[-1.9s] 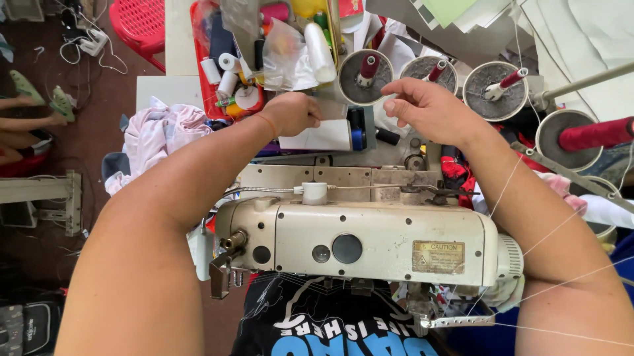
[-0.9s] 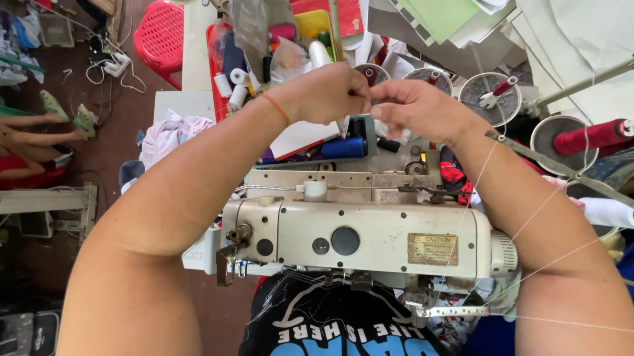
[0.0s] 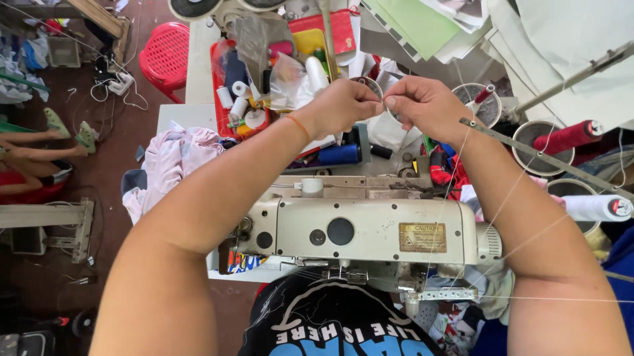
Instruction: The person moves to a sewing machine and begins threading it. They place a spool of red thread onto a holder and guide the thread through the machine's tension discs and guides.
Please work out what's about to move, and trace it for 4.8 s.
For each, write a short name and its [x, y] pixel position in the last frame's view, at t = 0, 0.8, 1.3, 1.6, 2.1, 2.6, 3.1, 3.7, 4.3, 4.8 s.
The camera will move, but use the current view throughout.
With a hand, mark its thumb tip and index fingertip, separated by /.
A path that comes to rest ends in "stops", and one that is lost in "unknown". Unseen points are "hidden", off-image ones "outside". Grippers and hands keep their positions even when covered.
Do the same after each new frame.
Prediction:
thin sewing thread strand: [383, 102] [382, 84] [411, 52] [399, 55] [371, 66] [341, 86] [349, 75] [363, 65] [361, 72] [359, 64]
left hand: [381, 107]/[380, 104] [384, 99]/[380, 101] [311, 18]/[332, 54] outside [354, 52]/[363, 59] [344, 96]/[348, 100] [335, 81]/[340, 78] [308, 64]/[312, 62] [352, 96]/[355, 91] [328, 84]/[332, 86]
right hand: [389, 102]/[385, 98] [392, 101]/[381, 74] [410, 59]/[408, 59] [403, 59]/[402, 65] [383, 71]/[381, 64] [349, 88]/[350, 86] [363, 78]/[360, 74] [372, 69]/[372, 62] [369, 64]/[369, 59] [384, 52]/[382, 53]

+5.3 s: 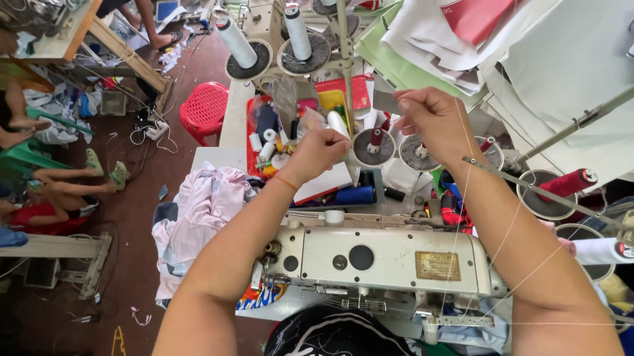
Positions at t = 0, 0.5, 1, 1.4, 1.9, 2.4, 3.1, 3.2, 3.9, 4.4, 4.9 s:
thin sewing thread strand: [374, 113] [368, 126] [370, 132] [371, 132] [372, 127] [371, 132] [368, 124] [370, 125] [371, 127] [370, 130] [369, 133]
left hand: [351, 142]/[349, 142] [363, 137]/[364, 133] [366, 136]/[367, 126] [365, 134]/[368, 126] [363, 132]/[367, 121] [366, 134]/[365, 130] [350, 123]/[348, 123] [357, 129]/[355, 128] [361, 135]/[359, 134] [361, 138]/[359, 137] [366, 140]/[363, 139]
right hand: [400, 102]/[398, 99] [372, 125]/[370, 123] [373, 135]/[373, 135] [374, 138]/[372, 138] [378, 131]/[377, 132] [375, 134]/[374, 134] [383, 121]/[380, 123] [384, 117]/[380, 119] [383, 121]/[379, 119] [382, 123]/[376, 121] [372, 133]/[369, 127]

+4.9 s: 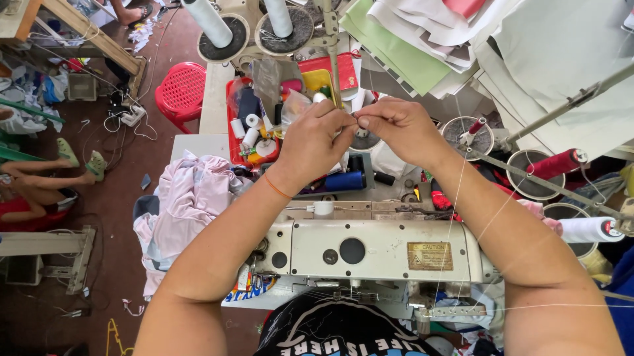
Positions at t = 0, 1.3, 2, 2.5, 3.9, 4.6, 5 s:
left hand: [354, 128]/[351, 127] [354, 126]/[356, 132] [353, 119]/[353, 113] [358, 126]/[359, 121] [362, 124]/[360, 118] [346, 121]/[344, 120] [343, 127]/[339, 127]
right hand: [360, 120]/[357, 113] [359, 131]/[357, 129] [371, 115]/[366, 121] [368, 120]/[365, 121] [367, 123]/[363, 126] [375, 107]/[370, 110] [373, 106]/[370, 108]

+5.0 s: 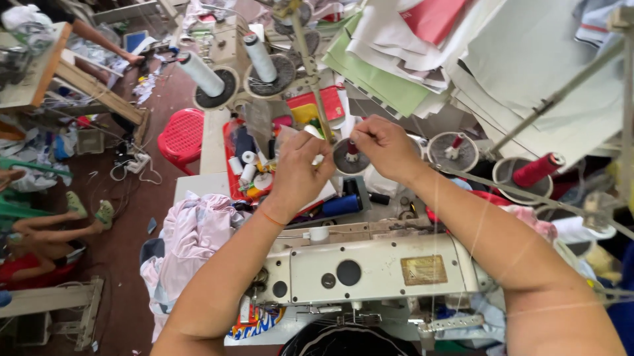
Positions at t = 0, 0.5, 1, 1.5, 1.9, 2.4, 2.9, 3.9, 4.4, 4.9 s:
thin sewing thread strand: [343, 141] [449, 99] [476, 10] [464, 56] [457, 90] [457, 110] [430, 129] [388, 159] [413, 129] [411, 134]
left hand: [329, 156]/[325, 156] [336, 166]/[330, 169] [471, 2]/outside [433, 69]/[432, 77] [394, 122]/[394, 125] [381, 149]/[381, 151] [396, 165]/[391, 164] [384, 168]/[379, 169] [387, 145]/[392, 136] [394, 152]/[395, 151]
right hand: [354, 134]/[352, 136] [456, 83]/[452, 86] [485, 15]/[469, 17] [493, 32]/[490, 46] [507, 51]/[503, 62] [547, 57]/[548, 61] [402, 160]/[383, 151] [394, 163]/[396, 160] [430, 131]/[432, 128] [426, 130]/[426, 129]

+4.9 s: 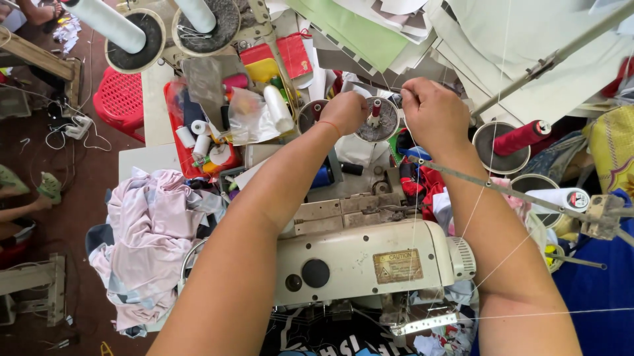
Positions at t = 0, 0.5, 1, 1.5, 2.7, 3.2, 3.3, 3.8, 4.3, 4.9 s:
thin sewing thread strand: [386, 94] [370, 90] [346, 90] [340, 104] [366, 117] [364, 110] [367, 114] [359, 107] [350, 105] [352, 100]
left hand: [367, 114]/[368, 112] [355, 110]/[357, 110] [342, 97]/[341, 99] [330, 114]/[335, 101] [361, 129]/[365, 113] [354, 124]/[361, 108] [361, 129]/[367, 115] [346, 118]/[349, 112] [347, 114]/[343, 107] [329, 109]/[344, 92]
right hand: [403, 92]/[404, 90] [389, 94]/[385, 93] [347, 92]/[347, 91] [345, 108]/[347, 106] [365, 100]/[364, 95] [368, 99]/[366, 93] [368, 99]/[366, 93] [367, 99]/[367, 95] [354, 103]/[352, 99] [360, 102]/[361, 100]

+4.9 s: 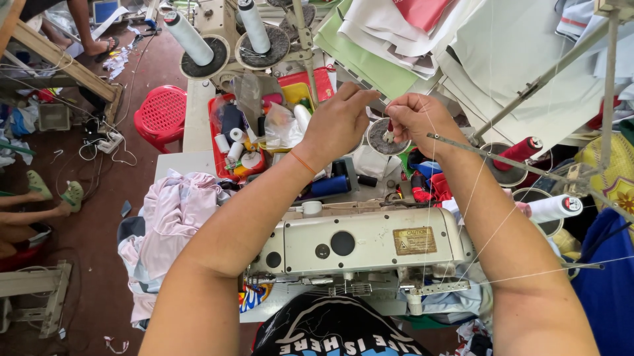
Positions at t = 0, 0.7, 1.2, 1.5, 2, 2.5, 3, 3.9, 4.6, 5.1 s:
left hand: [365, 110]/[377, 97] [375, 118]/[376, 110] [376, 115]/[372, 115] [370, 106]/[367, 105] [373, 118]/[367, 119] [382, 120]/[377, 119] [375, 108]/[379, 115] [382, 116]/[382, 114] [381, 114]/[381, 111] [384, 118]/[385, 107]
right hand: [388, 109]/[388, 109] [390, 112]/[387, 112] [385, 116]/[384, 115] [384, 116]/[383, 113] [400, 97]/[394, 105] [385, 106]/[383, 107] [382, 112]/[382, 113] [390, 106]/[388, 113] stops

